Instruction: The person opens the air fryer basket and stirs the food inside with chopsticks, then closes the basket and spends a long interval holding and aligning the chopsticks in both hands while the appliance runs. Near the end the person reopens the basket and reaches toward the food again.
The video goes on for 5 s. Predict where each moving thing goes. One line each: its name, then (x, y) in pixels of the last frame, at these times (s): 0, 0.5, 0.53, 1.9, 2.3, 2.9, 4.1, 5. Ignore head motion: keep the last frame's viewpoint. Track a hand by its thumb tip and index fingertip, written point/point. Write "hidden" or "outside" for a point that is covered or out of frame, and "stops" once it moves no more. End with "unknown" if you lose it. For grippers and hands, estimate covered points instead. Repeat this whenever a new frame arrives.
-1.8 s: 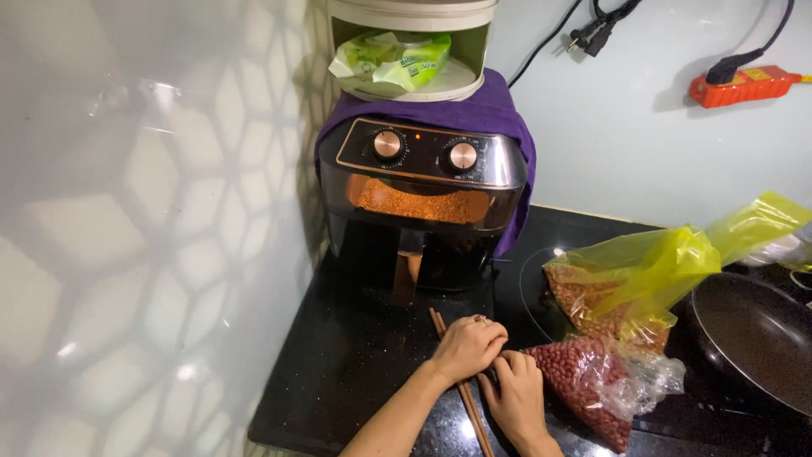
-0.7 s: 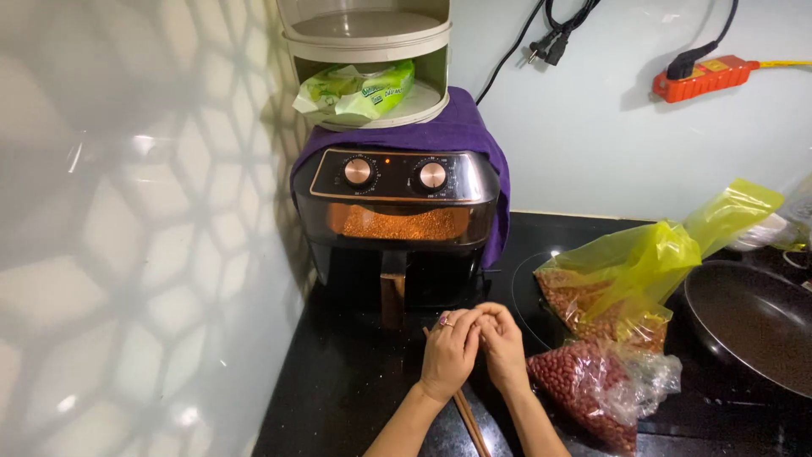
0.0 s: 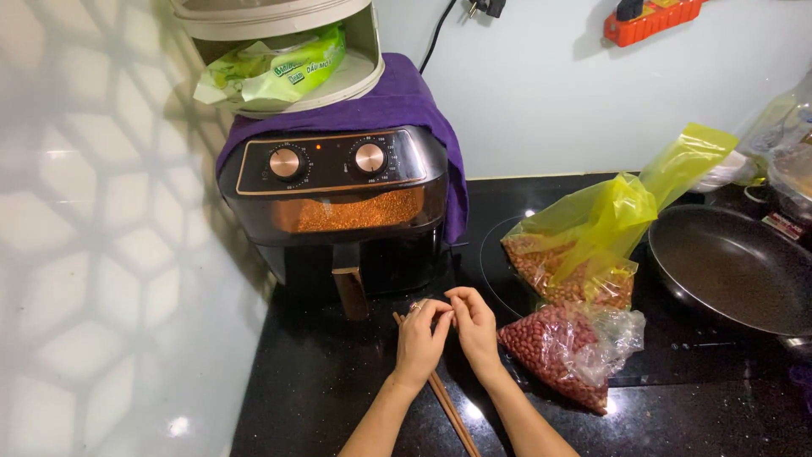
left hand: (450, 311)/(447, 310) (441, 330)/(439, 330) (441, 331)/(439, 330) (436, 333)/(442, 333) (439, 333)/(443, 330) (442, 332)/(443, 328) (435, 329)/(432, 327) (422, 333)/(421, 330)
right hand: (455, 297)/(449, 294) (448, 307)/(449, 305) (449, 306)/(449, 305) (443, 300)/(444, 295) (445, 298)/(446, 293) (451, 299)/(450, 293) (460, 292)/(456, 288) (436, 281)/(437, 279)

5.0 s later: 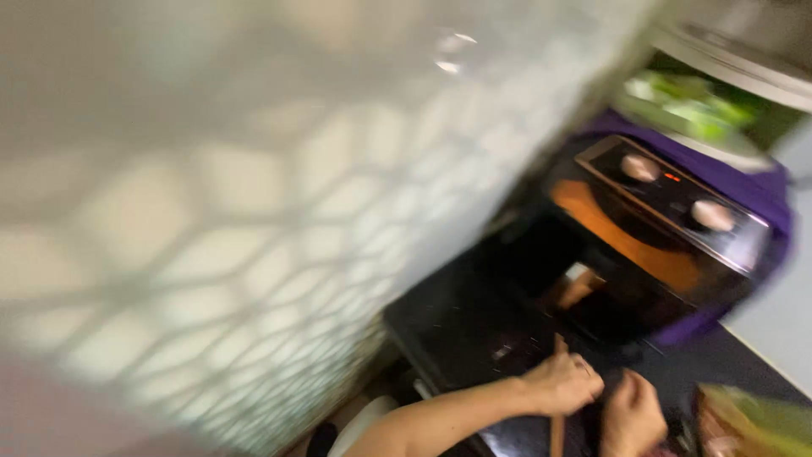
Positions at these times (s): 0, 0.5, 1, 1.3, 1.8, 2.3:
left hand: (589, 398)/(589, 395) (550, 366)/(559, 361) (544, 379)/(551, 378) (544, 377)/(545, 376) (534, 391)/(529, 384) (517, 400)/(512, 395)

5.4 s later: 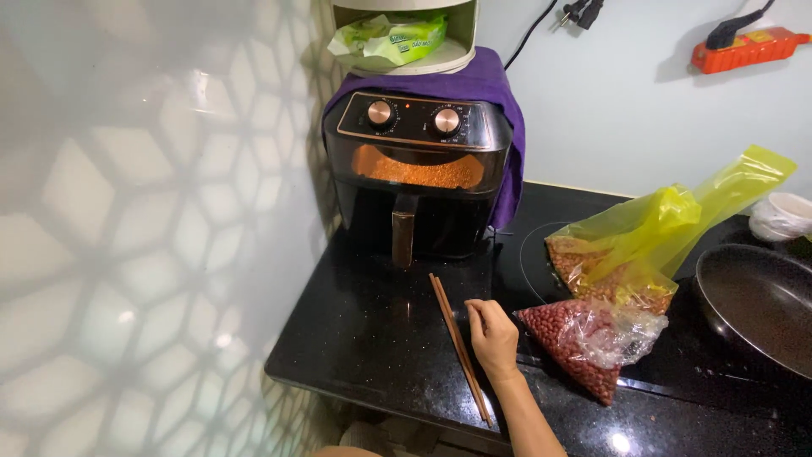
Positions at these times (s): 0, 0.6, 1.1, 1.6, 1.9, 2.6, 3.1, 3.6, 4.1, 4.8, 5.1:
right hand: (471, 307)/(470, 303) (470, 307)/(469, 303) (471, 307)/(470, 302) (468, 319)/(472, 313) (467, 319)/(471, 312) (450, 328)/(452, 315) (460, 322)/(464, 310) (471, 315)/(475, 304) (472, 311)/(476, 305) (475, 313)/(475, 298) (474, 313)/(477, 292)

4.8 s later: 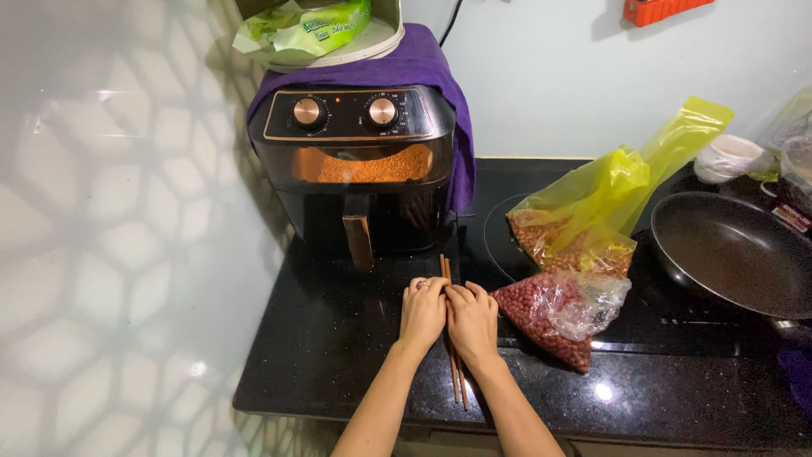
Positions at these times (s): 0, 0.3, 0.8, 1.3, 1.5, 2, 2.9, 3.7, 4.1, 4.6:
pair of brown wooden chopsticks: (452, 330) (449, 328) (448, 326) (447, 323) (448, 322) (446, 320) (445, 317) (443, 312) stops
left hand: (443, 293)/(447, 282) (442, 291)/(446, 272) stops

